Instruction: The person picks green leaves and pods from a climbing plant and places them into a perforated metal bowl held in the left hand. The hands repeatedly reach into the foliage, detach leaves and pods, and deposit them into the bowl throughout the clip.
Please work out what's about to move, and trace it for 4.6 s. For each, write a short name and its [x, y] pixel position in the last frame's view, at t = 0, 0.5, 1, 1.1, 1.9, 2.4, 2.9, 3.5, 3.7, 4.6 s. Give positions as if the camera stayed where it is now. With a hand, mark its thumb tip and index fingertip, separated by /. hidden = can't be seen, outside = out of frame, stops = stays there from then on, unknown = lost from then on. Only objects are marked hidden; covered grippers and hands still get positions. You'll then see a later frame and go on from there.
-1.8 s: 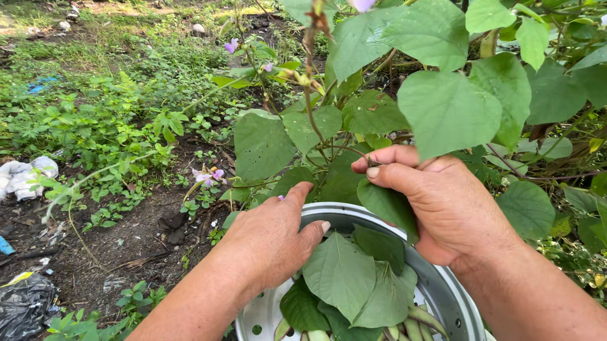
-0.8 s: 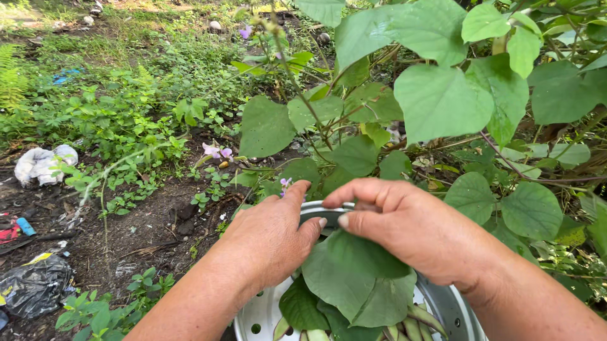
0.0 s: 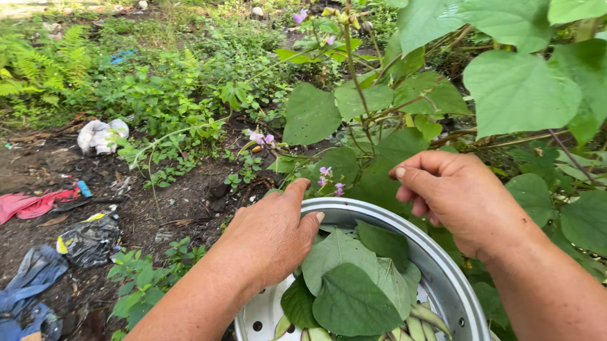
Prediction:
perforated metal bowl: [360, 299] [364, 307] [384, 312] [387, 313] [404, 307] [421, 300] [430, 297] [425, 302] [422, 299] [423, 292]
dark green heart-shaped leaf: [354, 299] [357, 307] [375, 312] [378, 313] [394, 310] [409, 305] [418, 300] [417, 302] [415, 301] [417, 297]
bunch of large green leaves: [545, 92] [545, 92] [545, 92] [545, 92] [545, 92] [588, 82] [586, 82] [554, 128] [518, 145] [534, 143]
left hand: [316, 215]/[302, 182] [319, 223]/[303, 191] [343, 225]/[328, 192] [347, 225]/[331, 191] [365, 215]/[345, 175] [382, 204]/[361, 165] [390, 200]/[370, 160] [374, 194]/[356, 159] [354, 199]/[355, 168] [357, 193]/[343, 184]
right hand: [400, 175]/[395, 185] [430, 172]/[443, 162] [416, 197]/[422, 175] [420, 193]/[420, 177] outside/[505, 76] [581, 51]/[540, 60] [538, 84]/[559, 46] [500, 107]/[500, 103] [476, 124]/[472, 122] [505, 111]/[491, 116]

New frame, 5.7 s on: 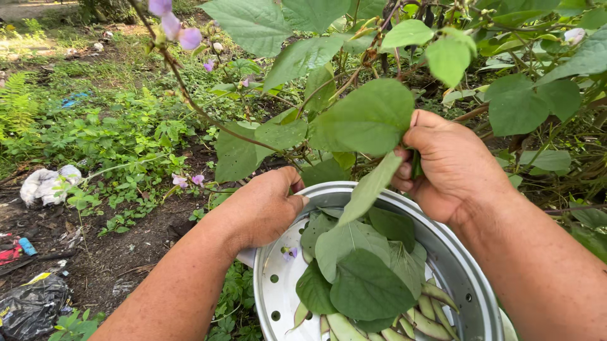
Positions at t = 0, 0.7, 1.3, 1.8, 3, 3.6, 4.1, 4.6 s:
perforated metal bowl: [376, 286] [374, 285] [378, 290] [378, 291] [378, 296] [380, 295] [384, 296] [385, 298]
dark green heart-shaped leaf: [369, 286] [366, 287] [370, 291] [371, 292] [371, 299] [373, 299] [377, 300] [378, 301]
bunch of large green leaves: [394, 152] [399, 142] [400, 142] [430, 136] [436, 145] [429, 159] [436, 155] [433, 165]
left hand: [304, 201]/[299, 197] [301, 201]/[295, 195] [306, 202]/[301, 198] [306, 205]/[302, 199] [306, 208]/[301, 205] [307, 209]/[303, 205] [311, 212]/[306, 206] [313, 211]/[307, 207]
right hand: [399, 136]/[397, 131] [402, 141]/[401, 137] [403, 132]/[399, 118] [440, 100]/[408, 104] [456, 98]/[438, 106] [438, 114]/[433, 124] [439, 102]/[439, 120] [428, 100]/[440, 125]

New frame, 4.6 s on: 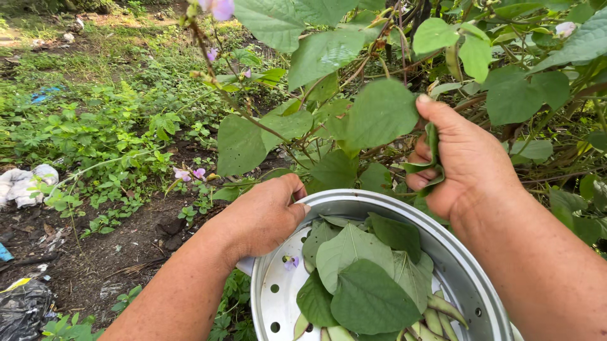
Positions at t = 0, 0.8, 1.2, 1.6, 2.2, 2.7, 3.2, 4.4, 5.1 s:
perforated metal bowl: [379, 294] [378, 295] [378, 295] [377, 297] [380, 301] [379, 297] [380, 293] [364, 296] [363, 297]
dark green heart-shaped leaf: [373, 297] [371, 299] [372, 299] [371, 300] [374, 303] [375, 296] [377, 320] hidden hidden
bunch of large green leaves: [427, 161] [444, 155] [438, 151] [430, 172] [422, 190] [395, 238] [360, 273] [346, 285] [344, 287]
left hand: [307, 209]/[301, 204] [306, 209]/[301, 204] [306, 209]/[301, 204] [307, 210]/[302, 205] [311, 210]/[306, 206] [310, 205]/[307, 200] [311, 207]/[307, 203] [301, 229]/[297, 223] [298, 232]/[292, 227]
right hand: [423, 96]/[434, 121] [435, 120]/[430, 127] [439, 122]/[435, 130] [425, 127]/[421, 124] [422, 146]/[427, 136] [368, 180]/[365, 189] [350, 210]/[331, 205] [414, 203]/[428, 187] [409, 207]/[409, 204]

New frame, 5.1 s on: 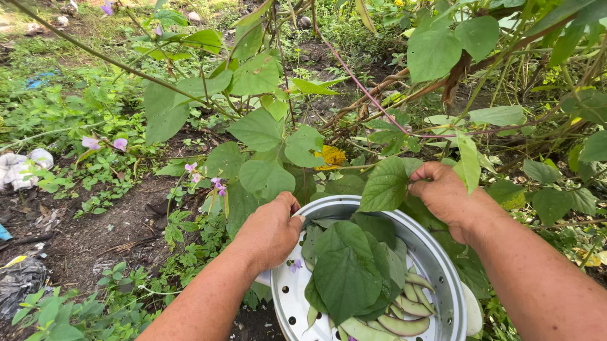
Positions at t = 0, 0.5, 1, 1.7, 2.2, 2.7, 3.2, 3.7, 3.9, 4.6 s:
perforated metal bowl: [368, 280] [369, 282] [369, 283] [369, 282] [370, 283] [368, 284] [362, 281] [339, 276] [328, 277] [327, 281]
bunch of large green leaves: [348, 271] [349, 273] [349, 274] [349, 273] [350, 274] [349, 275] [340, 279] [306, 303] [294, 302] [290, 304]
bunch of veined green leaves: [387, 186] [392, 189] [369, 171] [394, 199] [416, 204] [403, 210] [379, 232] [330, 270] [318, 267] [317, 271]
bunch of small green leaves: [267, 177] [267, 177] [267, 177] [267, 177] [267, 177] [267, 177] [267, 177] [267, 177] [267, 177] [308, 198]
left hand: [300, 218]/[294, 213] [300, 221]/[294, 216] [300, 222]/[295, 217] [301, 221]/[294, 215] [301, 222]/[294, 216] [301, 222]/[294, 216] [293, 223]/[287, 217] [267, 225]/[261, 220] [255, 224]/[250, 219] [258, 223]/[253, 218]
right hand: [411, 189]/[411, 186] [414, 177]/[411, 184] [410, 168]/[403, 176] [393, 169]/[402, 172] [408, 172]/[397, 177] [412, 179]/[403, 184] [367, 194]/[348, 187] [319, 168]/[326, 171] [319, 159]/[333, 140] [346, 175]/[346, 172]

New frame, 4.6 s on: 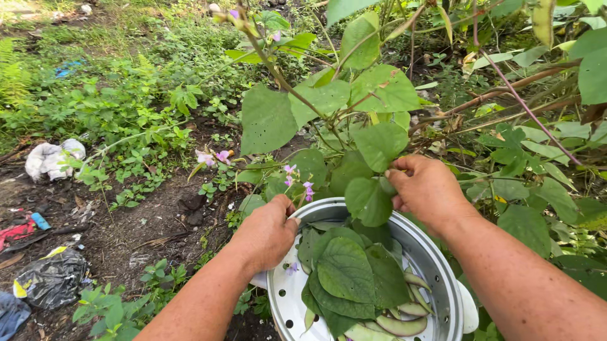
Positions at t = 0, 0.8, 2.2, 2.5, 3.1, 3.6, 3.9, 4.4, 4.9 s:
perforated metal bowl: [365, 282] [375, 284] [376, 283] [376, 283] [377, 284] [378, 281] [376, 279] [376, 278] [381, 279]
bunch of large green leaves: [328, 303] [337, 305] [338, 305] [337, 304] [338, 304] [339, 303] stops
bunch of veined green leaves: [356, 272] [366, 275] [367, 274] [366, 273] [368, 274] [368, 273] [366, 271] [366, 269] [371, 271]
bunch of small green leaves: [370, 200] [404, 214] [385, 201] [388, 208] [389, 211] [387, 215] [380, 213] [378, 215] [385, 220]
pale green leaf: [380, 144] [380, 144] [380, 144] [386, 157] [388, 190] [364, 178] [378, 148] stops
left hand: [296, 221]/[289, 215] [308, 221]/[303, 216] [310, 219]/[304, 213] [309, 219]/[304, 213] [310, 220]/[304, 212] [309, 219]/[304, 209] [307, 217]/[303, 209] [306, 215]/[302, 209] [312, 216]/[307, 210]
right hand: [386, 174]/[384, 172] [408, 173]/[395, 176] [403, 174]/[388, 172] [400, 181]/[396, 176] [405, 196]/[393, 180] [388, 192]/[385, 197] [386, 210]/[378, 215] [393, 181]/[405, 182] [393, 181]/[416, 144]

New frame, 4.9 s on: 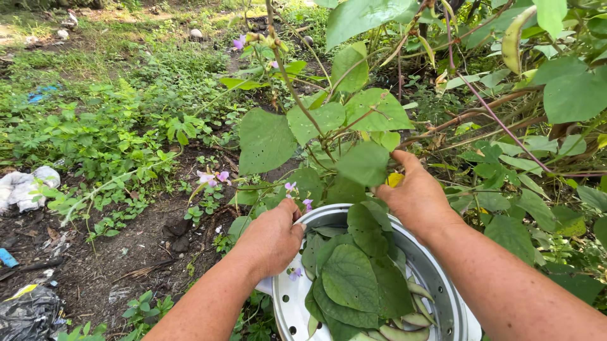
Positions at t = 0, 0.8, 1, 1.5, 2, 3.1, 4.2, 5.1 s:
perforated metal bowl: [369, 288] [370, 290] [369, 291] [371, 290] [372, 291] [360, 286] [377, 269] [369, 269]
bunch of large green leaves: [332, 313] [332, 313] [332, 314] [334, 313] [333, 313] [325, 309] [341, 289] [334, 296]
bunch of veined green leaves: [359, 280] [359, 281] [359, 282] [362, 281] [361, 281] [350, 282] [366, 258] [356, 263]
bunch of small green leaves: [368, 228] [365, 231] [365, 232] [365, 231] [368, 233] hidden [367, 191] [355, 194]
pale green leaf: [363, 164] [396, 235] [398, 230] [394, 232] [380, 219] [354, 238] [361, 218] [352, 223]
left hand: [300, 228]/[295, 222] [301, 228]/[294, 222] [301, 229]/[294, 222] [303, 227]/[298, 218] [305, 228]/[299, 218] [291, 227]/[285, 223] [297, 210]/[290, 206] [287, 216]/[280, 212]
right hand: [377, 191]/[398, 155] [381, 203]/[380, 195] [388, 202]/[392, 192] [381, 205]/[377, 206] [384, 198]/[379, 209] [358, 190]/[350, 198] [412, 128]/[410, 121] [372, 133]/[388, 131]

